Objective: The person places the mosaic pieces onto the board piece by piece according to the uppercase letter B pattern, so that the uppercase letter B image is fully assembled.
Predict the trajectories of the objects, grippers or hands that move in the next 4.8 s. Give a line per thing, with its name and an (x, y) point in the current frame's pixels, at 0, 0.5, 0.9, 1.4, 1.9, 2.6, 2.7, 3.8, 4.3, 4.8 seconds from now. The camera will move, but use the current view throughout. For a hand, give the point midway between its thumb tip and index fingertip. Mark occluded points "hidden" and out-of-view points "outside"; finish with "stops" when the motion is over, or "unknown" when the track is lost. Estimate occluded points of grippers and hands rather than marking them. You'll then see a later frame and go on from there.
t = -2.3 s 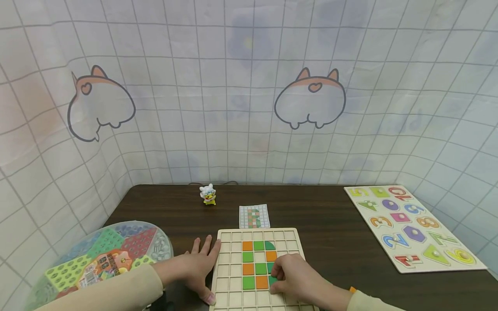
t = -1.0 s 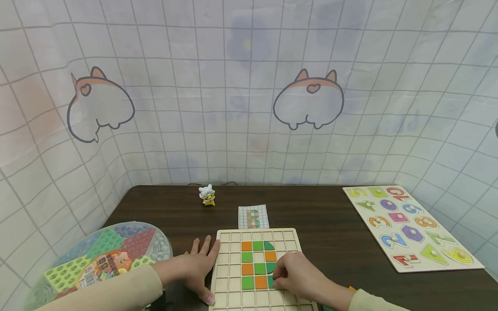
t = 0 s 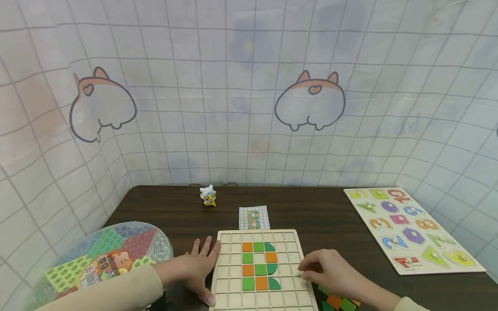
orange square tile: (356, 302) (356, 302) (353, 296) (352, 294) (346, 276) (294, 279) (290, 281) (253, 296) (249, 299) (247, 299)
right hand: (297, 271) (333, 275) (347, 285) (346, 288) (342, 273) (293, 278) (289, 279) (255, 293) (251, 297) (248, 295)

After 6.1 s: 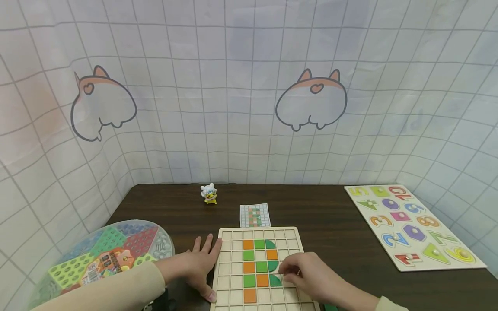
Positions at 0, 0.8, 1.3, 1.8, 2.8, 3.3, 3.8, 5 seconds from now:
light green square tile: hidden (324, 283) (325, 275) (324, 274) (273, 294) (256, 307) (251, 308) (250, 310)
right hand: (279, 273) (319, 277) (317, 273) (320, 270) (272, 291) (258, 303) (255, 305) (253, 306)

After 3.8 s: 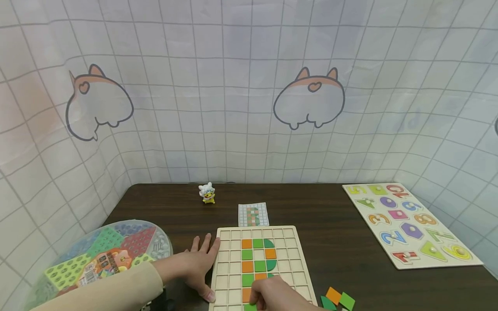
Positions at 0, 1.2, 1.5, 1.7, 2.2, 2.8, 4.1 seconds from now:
orange square tile: (333, 295) (333, 295) (333, 295) (333, 295) (333, 295) (333, 295) (329, 284)
right hand: (253, 304) (251, 305) (252, 305) (254, 305) (280, 282) (327, 285) (325, 280)

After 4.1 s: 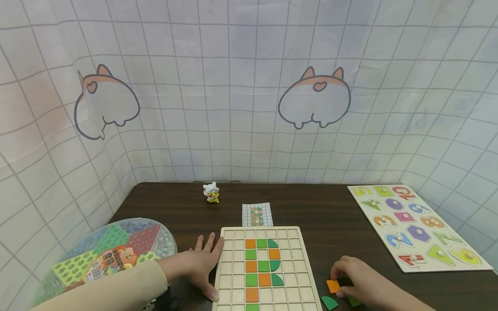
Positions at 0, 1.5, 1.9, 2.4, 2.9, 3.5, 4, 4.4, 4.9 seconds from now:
orange square tile: (333, 286) (269, 307) stops
right hand: (329, 281) (271, 299) (268, 303) (268, 303) (268, 302) (273, 299) (318, 278) (330, 286) (343, 290)

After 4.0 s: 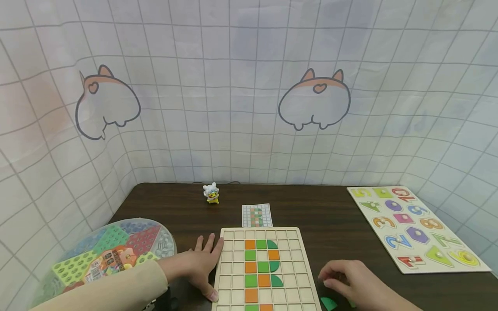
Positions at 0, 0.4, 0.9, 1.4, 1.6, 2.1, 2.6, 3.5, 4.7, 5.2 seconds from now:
light green square tile: (353, 298) (352, 298) (351, 297) (352, 297) (349, 294) (331, 280) (290, 289) (279, 295) stops
right hand: (317, 279) (329, 287) (342, 291) (347, 290) (346, 288) (326, 278) (289, 285) (278, 293) (278, 291) (287, 285)

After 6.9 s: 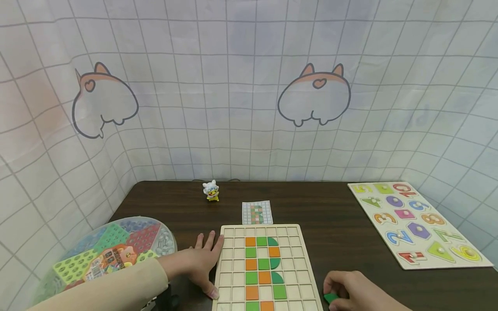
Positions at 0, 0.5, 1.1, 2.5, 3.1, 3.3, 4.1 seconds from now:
dark green quarter-circle tile: (330, 297) (319, 288) (307, 276) (279, 306) (278, 306) (279, 305) hidden
right hand: (324, 295) (311, 283) (301, 274) (281, 299) stops

